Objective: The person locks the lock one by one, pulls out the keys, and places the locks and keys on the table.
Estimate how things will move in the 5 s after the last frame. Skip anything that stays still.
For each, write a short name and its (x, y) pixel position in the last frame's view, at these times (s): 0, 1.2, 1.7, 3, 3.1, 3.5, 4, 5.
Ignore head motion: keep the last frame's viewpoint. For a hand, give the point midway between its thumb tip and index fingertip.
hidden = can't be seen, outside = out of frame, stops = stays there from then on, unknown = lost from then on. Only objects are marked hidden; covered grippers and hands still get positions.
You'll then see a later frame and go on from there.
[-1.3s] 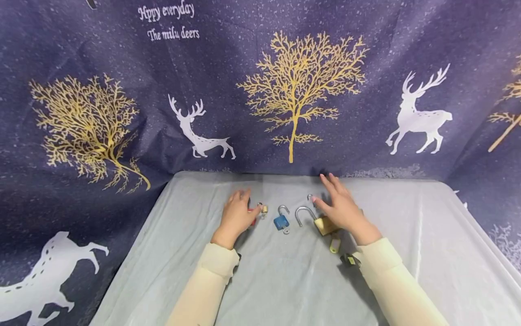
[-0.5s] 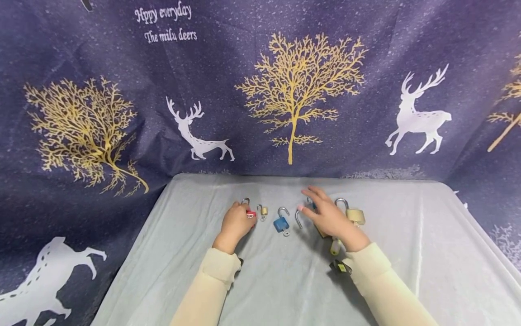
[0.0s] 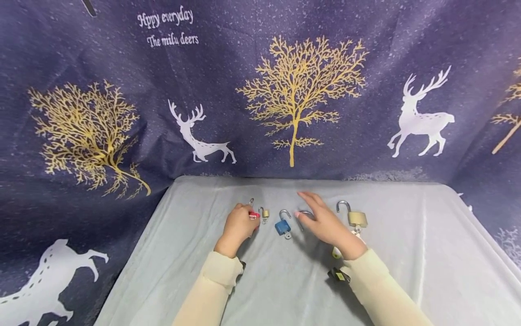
red padlock: (254, 216) (277, 212) (284, 214) (295, 209) (296, 208) (297, 208) (292, 206) (291, 210)
long key on a ring: hidden (277, 230) (286, 232) (303, 225) (304, 225) (307, 214) hidden hidden
left hand: (254, 218) (279, 211) (285, 213) (270, 195) (270, 196) (270, 197) (267, 193) (274, 197)
right hand: (296, 203) (281, 216) (284, 218) (295, 206) stops

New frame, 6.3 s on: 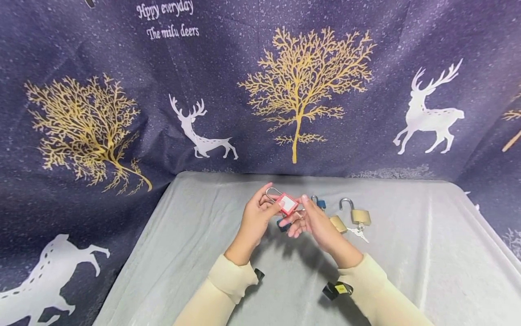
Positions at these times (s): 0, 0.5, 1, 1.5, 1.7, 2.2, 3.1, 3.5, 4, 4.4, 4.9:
red padlock: (287, 204) (281, 201) (281, 201) (282, 201) (282, 201) (277, 198) (257, 193) (248, 193) (240, 196) (235, 208) (233, 209)
long key on a ring: (299, 209) (292, 211) (293, 210) (294, 211) (294, 210) (290, 210) (297, 201) (321, 186) (355, 182) (366, 187) (372, 193)
left hand: (276, 194) (271, 190) (271, 191) (270, 191) (270, 190) (266, 188) (247, 186) (242, 188) (236, 191) (230, 200) (227, 201)
right hand: (293, 201) (288, 212) (287, 215) (287, 214) (287, 214) (286, 213) (299, 206) (323, 191) (356, 184) (368, 188) (374, 194)

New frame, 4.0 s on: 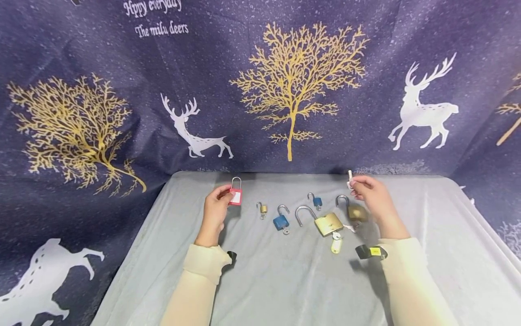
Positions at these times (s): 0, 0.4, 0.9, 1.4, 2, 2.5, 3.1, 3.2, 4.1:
red padlock: (235, 196) (231, 207) (229, 208) (229, 203) (227, 209) stops
long key on a ring: (351, 179) (362, 184) (368, 190) (373, 197) (373, 200) (372, 202) (372, 204) (372, 204) hidden
small brass padlock: (263, 208) (263, 208) (263, 208) (263, 208) (263, 208) (263, 207) hidden hidden (275, 198)
left hand: (231, 190) (226, 199) (222, 200) (227, 200) (255, 204) (264, 210) (261, 214) (260, 214) (278, 202)
right hand: (352, 181) (363, 184) (369, 191) (374, 197) (376, 204) (376, 204) (376, 199) (375, 196) (333, 190)

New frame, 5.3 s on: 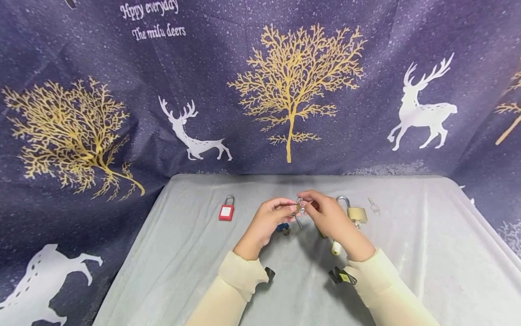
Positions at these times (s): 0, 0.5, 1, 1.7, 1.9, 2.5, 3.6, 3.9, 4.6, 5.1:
small brass padlock: (299, 207) (299, 207) (298, 206) (295, 205) (295, 205) (295, 204) (293, 202) (290, 199) stops
small silver key: hidden (297, 216) (295, 216) (294, 216) (293, 215) (294, 214) (292, 212) (291, 209) (295, 207) (296, 206)
left hand: (295, 207) (297, 208) (297, 206) (296, 204) (296, 204) (295, 204) (292, 201) (290, 199) stops

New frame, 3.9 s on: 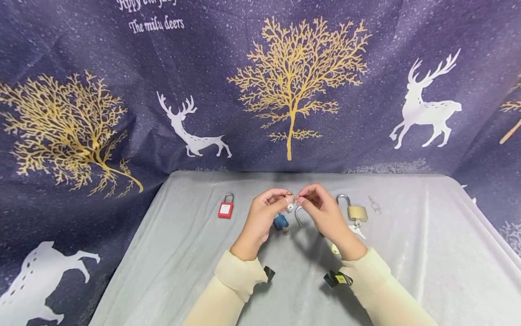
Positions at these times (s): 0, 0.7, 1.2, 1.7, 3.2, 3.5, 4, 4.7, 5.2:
small brass padlock: (290, 197) (289, 197) (290, 198) (289, 198) (278, 193) (274, 192) (252, 192) (226, 219) (226, 232)
small silver key: (291, 207) (295, 205) (296, 204) (296, 203) (297, 198) (307, 189) (324, 191) (351, 201) (360, 204)
left hand: (290, 197) (288, 197) (288, 199) (286, 199) (276, 193) (272, 192) (251, 192) (225, 218) (224, 234)
right hand: (299, 198) (293, 204) (294, 205) (293, 204) (298, 199) (308, 193) (327, 194) (351, 201) (363, 204)

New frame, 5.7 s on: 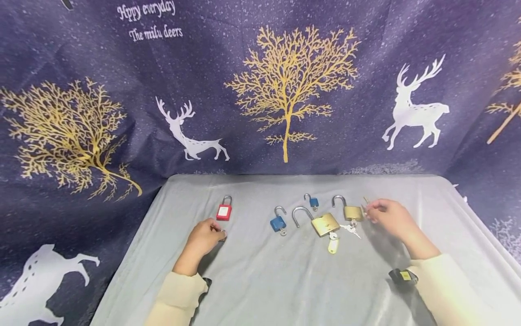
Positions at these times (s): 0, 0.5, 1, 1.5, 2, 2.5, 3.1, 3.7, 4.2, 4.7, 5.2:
small silver key: (366, 212) (373, 214) (376, 223) (377, 223) hidden hidden (377, 224) stops
larger blue padlock with key: (278, 223) (278, 223) (278, 223) (279, 222) (279, 222) (278, 222) (287, 218) (294, 216) (294, 213) (298, 212) (299, 212)
left hand: (220, 234) (244, 217) (266, 218) (275, 223) (277, 228) (276, 226) (286, 222) (292, 220) (292, 216) (297, 212) (299, 212)
right hand: (367, 210) (374, 218) (381, 225) (382, 222) (362, 207) (329, 204) (300, 202) (295, 202) (297, 197) stops

